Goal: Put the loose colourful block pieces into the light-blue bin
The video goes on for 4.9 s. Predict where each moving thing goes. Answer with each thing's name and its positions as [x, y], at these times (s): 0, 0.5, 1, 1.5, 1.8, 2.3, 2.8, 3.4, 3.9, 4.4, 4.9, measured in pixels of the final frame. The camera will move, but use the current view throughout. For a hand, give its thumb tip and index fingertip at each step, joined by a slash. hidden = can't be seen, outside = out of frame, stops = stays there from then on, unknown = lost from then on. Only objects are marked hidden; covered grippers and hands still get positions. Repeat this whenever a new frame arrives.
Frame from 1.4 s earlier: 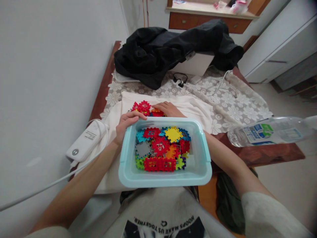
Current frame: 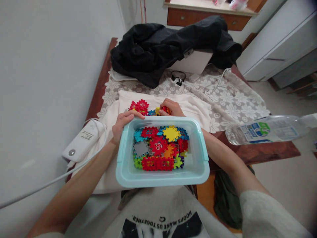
red, orange and yellow block pieces: [166, 110] [178, 101] [160, 148] stops
blue, purple and orange block pieces: hidden [161, 113] [161, 113] [156, 112] [154, 112] [164, 111] [166, 110] [166, 112] [169, 112] stops
left hand: [137, 116]/[143, 120] [137, 116]/[142, 121] [138, 121]/[142, 120] [137, 119]/[143, 120] [137, 119]/[144, 120] [138, 119]/[143, 121] [137, 118]/[143, 120] [138, 117]/[143, 120] [137, 118]/[143, 120] [137, 118]/[143, 119] [134, 113]/[144, 112]
right hand: [158, 111]/[161, 111] [170, 90]/[172, 105] [168, 98]/[154, 101] [153, 119]/[152, 117] [154, 117]/[154, 115] [158, 111]/[161, 113] [162, 117]/[162, 111] [168, 118]/[163, 112] [170, 115]/[169, 112] [169, 117]/[164, 111] [168, 117]/[166, 111]

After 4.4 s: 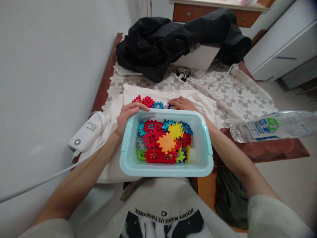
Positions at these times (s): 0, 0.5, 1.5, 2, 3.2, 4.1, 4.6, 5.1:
blue, purple and orange block pieces: [172, 106] [174, 107] [174, 115] [174, 111] [180, 105] [173, 132] [176, 138] [176, 138]
red block pieces: [145, 101] [145, 101] [147, 100] [161, 102] [161, 103] [161, 102] [159, 104] [159, 104]
left hand: [142, 109]/[147, 111] [139, 103]/[148, 104] [143, 103]/[142, 95] [161, 101]/[161, 95] [160, 106]/[161, 98] [158, 102]/[158, 97] [156, 110]/[158, 99] [158, 107]/[160, 102]
right hand: [172, 113]/[167, 106] [172, 112]/[170, 107] [170, 117]/[167, 110] [171, 111]/[175, 110] [178, 104]/[182, 108] [199, 115]/[165, 117] [166, 112]/[162, 101] [166, 112]/[161, 104]

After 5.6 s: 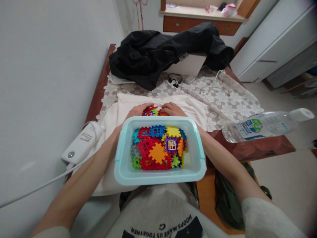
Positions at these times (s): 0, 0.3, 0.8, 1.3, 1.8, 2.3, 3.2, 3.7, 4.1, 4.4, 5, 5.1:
red block pieces: [150, 110] [147, 109] [136, 103] [136, 109] [143, 132] stops
purple window and grey block pieces: hidden hidden [143, 113] [142, 112] [141, 111] [141, 112] [142, 112] [142, 112] [142, 112] [139, 107] [136, 106] [142, 115]
orange block pieces: [163, 113] [164, 113] [163, 114] [162, 114] [163, 114] [164, 113] [166, 110] [166, 110] [169, 107] stops
left hand: [152, 119]/[154, 106] [152, 114]/[152, 104] [143, 101]/[134, 96] [133, 105]/[138, 103] [148, 110]/[149, 105] unknown
right hand: [161, 119]/[159, 114] [161, 118]/[161, 114] [161, 120]/[159, 113] [161, 119]/[158, 114] [162, 119]/[158, 113] [162, 119]/[163, 113] [162, 115]/[162, 107] [164, 114]/[162, 105] [163, 111]/[166, 104] stops

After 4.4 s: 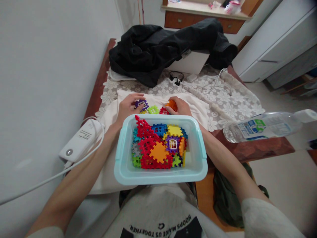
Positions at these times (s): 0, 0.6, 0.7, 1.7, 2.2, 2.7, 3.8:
purple window and grey block pieces: [140, 104] [137, 103] [143, 113] [149, 154] stops
orange block pieces: [172, 105] [171, 105] [172, 105] [180, 107] [190, 110] [173, 135] [173, 135]
left hand: [143, 106]/[145, 100] [136, 100]/[136, 92] [141, 106]/[144, 103] [149, 112]/[150, 110] [149, 110]/[150, 109] [148, 118]/[152, 109] [149, 118]/[154, 110]
right hand: [165, 107]/[168, 102] [165, 107]/[168, 102] [164, 107]/[168, 102] [182, 94]/[184, 105] [195, 91]/[185, 108] [189, 91]/[174, 103] [164, 118]/[161, 111]

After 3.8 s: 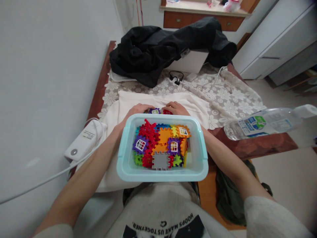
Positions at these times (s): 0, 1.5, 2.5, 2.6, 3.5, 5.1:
yellow and blue block pieces: hidden [146, 111] [144, 108] [143, 109] [140, 106] hidden
red window block pieces: [167, 112] [177, 107] [177, 107] [178, 105] [175, 107] [160, 123]
left hand: [150, 118]/[155, 110] [149, 121]/[153, 111] [149, 116]/[149, 103] [148, 114]/[148, 101] [147, 109]/[143, 107] [150, 116]/[154, 112]
right hand: [165, 118]/[161, 110] [170, 105]/[173, 108] [177, 110]/[172, 102] [177, 107]/[173, 100] [175, 110]/[171, 103] [167, 127]/[157, 117]

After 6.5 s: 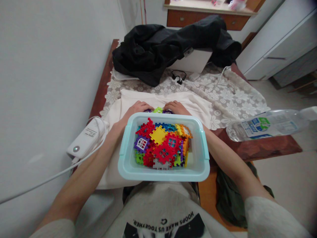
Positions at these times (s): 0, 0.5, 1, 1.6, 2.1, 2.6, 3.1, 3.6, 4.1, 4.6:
purple, green and red block pieces: [148, 110] [149, 110] [149, 109] [150, 110] [152, 110] [150, 110] [148, 108] [142, 110] [142, 111] [141, 114]
left hand: [149, 116]/[153, 111] [149, 115]/[154, 107] [150, 114]/[153, 106] [152, 112]/[151, 110] [151, 116]/[156, 107] [150, 117]/[155, 105] [152, 111]/[150, 109] [140, 113]/[144, 111] [137, 111]/[143, 111] [140, 114]/[141, 110]
right hand: [165, 118]/[162, 112] [168, 116]/[164, 108] [167, 112]/[169, 106] [168, 114]/[164, 108] [167, 119]/[163, 112] [165, 118]/[161, 112] [167, 108]/[166, 107] [167, 107]/[167, 104] [167, 108]/[166, 106] [166, 108]/[166, 106]

